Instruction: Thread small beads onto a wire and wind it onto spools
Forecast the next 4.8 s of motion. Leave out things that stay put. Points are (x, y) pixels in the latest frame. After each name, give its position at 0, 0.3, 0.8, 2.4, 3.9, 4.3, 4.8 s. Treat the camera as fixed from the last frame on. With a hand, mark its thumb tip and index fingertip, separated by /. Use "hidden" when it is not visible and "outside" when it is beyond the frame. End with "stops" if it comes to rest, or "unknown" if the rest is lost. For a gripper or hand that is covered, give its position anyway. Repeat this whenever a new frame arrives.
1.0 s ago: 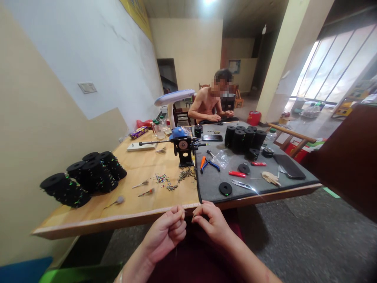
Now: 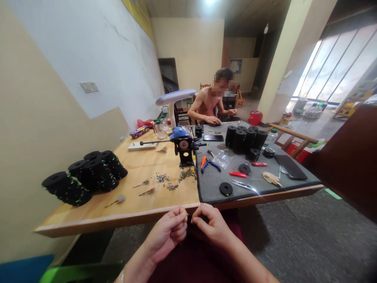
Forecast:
black foam spool: hidden hidden hidden (190, 207) (181, 223) (182, 212) (181, 216)
left hand: (186, 214)/(183, 221) (190, 213)/(184, 222) (186, 214)/(182, 221) (187, 221)/(185, 196) (177, 237)/(183, 215) (180, 222)/(176, 202) (181, 218)/(180, 211)
right hand: (195, 218)/(195, 224) (193, 218)/(190, 218) (192, 216)/(193, 223) (193, 203)/(189, 205) (184, 210)/(189, 218) (186, 211)/(187, 220) (184, 220)/(183, 219)

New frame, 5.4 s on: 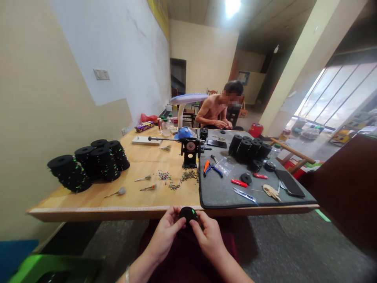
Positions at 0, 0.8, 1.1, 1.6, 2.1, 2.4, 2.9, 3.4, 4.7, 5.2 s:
black foam spool: (188, 215) (192, 215) (192, 218) (191, 223) (190, 230) (191, 226) (194, 230) (197, 232) (196, 238) (196, 235)
left hand: (187, 217)/(183, 213) (190, 220)/(191, 213) (195, 217)/(191, 217) (200, 225)/(195, 226) (193, 223)/(192, 222) (192, 222)/(193, 218) (196, 229)/(197, 219) (194, 236)/(197, 220) (202, 229)/(200, 222) (201, 230)/(199, 225)
right hand: (192, 221)/(189, 216) (192, 219)/(189, 214) (194, 224)/(193, 221) (197, 229)/(195, 230) (202, 225)/(201, 231) (200, 220)/(199, 226) (201, 222)/(199, 225) (202, 221)/(203, 225) (202, 228)/(199, 228) (202, 225)/(200, 229)

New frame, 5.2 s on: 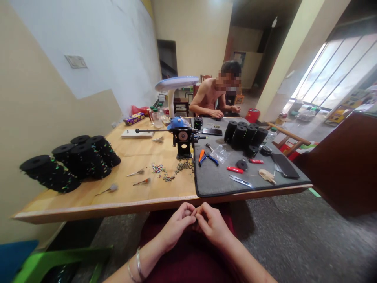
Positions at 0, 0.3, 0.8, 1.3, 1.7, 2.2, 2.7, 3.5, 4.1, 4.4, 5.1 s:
black foam spool: (192, 225) (192, 223) (193, 222) (179, 220) (152, 229) (145, 229) (142, 226) (156, 222) (156, 224) (154, 226) (159, 225)
left hand: (196, 219)/(195, 214) (195, 219)/(194, 216) (192, 219)/(192, 217) (180, 218)/(178, 215) (152, 222)/(150, 222) (144, 222)/(144, 222) (143, 220)/(140, 222) (154, 221)/(152, 223) (156, 222)/(154, 224) (158, 224)/(156, 224) (160, 225)/(158, 223)
right hand: (197, 215)/(195, 218) (197, 214)/(195, 217) (195, 209)/(196, 214) (197, 192)/(198, 195) (170, 182)/(168, 182) (163, 176)/(161, 175) (162, 174)/(160, 175) (160, 217)/(165, 218) (162, 216)/(166, 219) (162, 219)/(165, 222) (166, 218)/(168, 216)

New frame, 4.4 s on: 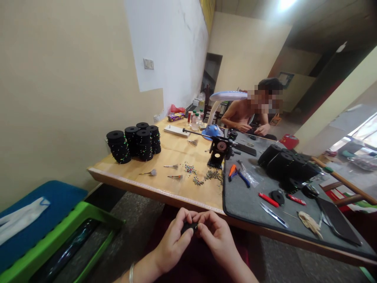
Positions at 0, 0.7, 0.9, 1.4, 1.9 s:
left hand: (193, 228)/(192, 227) (193, 229)/(191, 226) (193, 228)/(191, 226) (195, 224)/(190, 221) (192, 222)/(185, 218)

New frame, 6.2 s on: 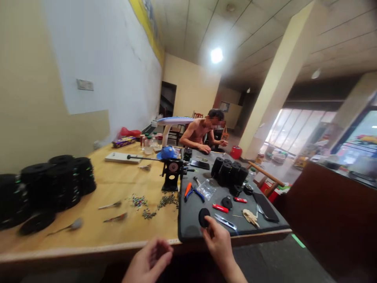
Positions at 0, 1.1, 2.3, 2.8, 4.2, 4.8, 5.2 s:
black foam spool: (204, 218) (177, 264) (203, 220) stops
wire bundle with orange beads: (119, 218) (119, 218) (119, 218) (119, 218) hidden (136, 238) (150, 262)
right hand: (204, 227)/(204, 218) (170, 262)/(175, 264) (188, 230)/(189, 228) (158, 247)/(158, 256) (158, 266)/(160, 278) (159, 257)/(161, 267) (154, 262)/(157, 273)

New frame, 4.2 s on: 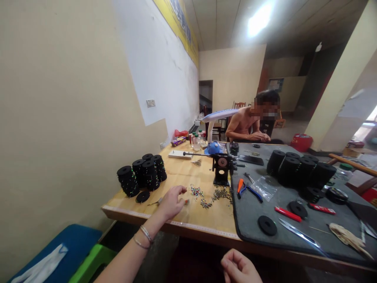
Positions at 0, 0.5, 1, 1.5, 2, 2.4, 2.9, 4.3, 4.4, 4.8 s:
wire bundle with orange beads: hidden (200, 225) (215, 250) (217, 255) (213, 254) (209, 253) (208, 251) (213, 259) (213, 259) (207, 252)
left hand: (180, 199)/(186, 193) (203, 229)/(201, 228) (220, 254)/(213, 260) (223, 263)/(216, 264) (222, 261)/(216, 260) (220, 259)/(216, 262) (218, 255)/(215, 261) (221, 265)/(220, 271) (221, 265)/(220, 272) (218, 258)/(217, 262)
right hand: (222, 257)/(225, 268) (223, 249)/(225, 259) (218, 252)/(222, 263) (218, 255)/(221, 264) (219, 256)/(224, 266) (219, 257)/(223, 269) (216, 260)/(221, 274) (221, 254)/(224, 265) (222, 253)/(225, 263) (220, 258)/(222, 267)

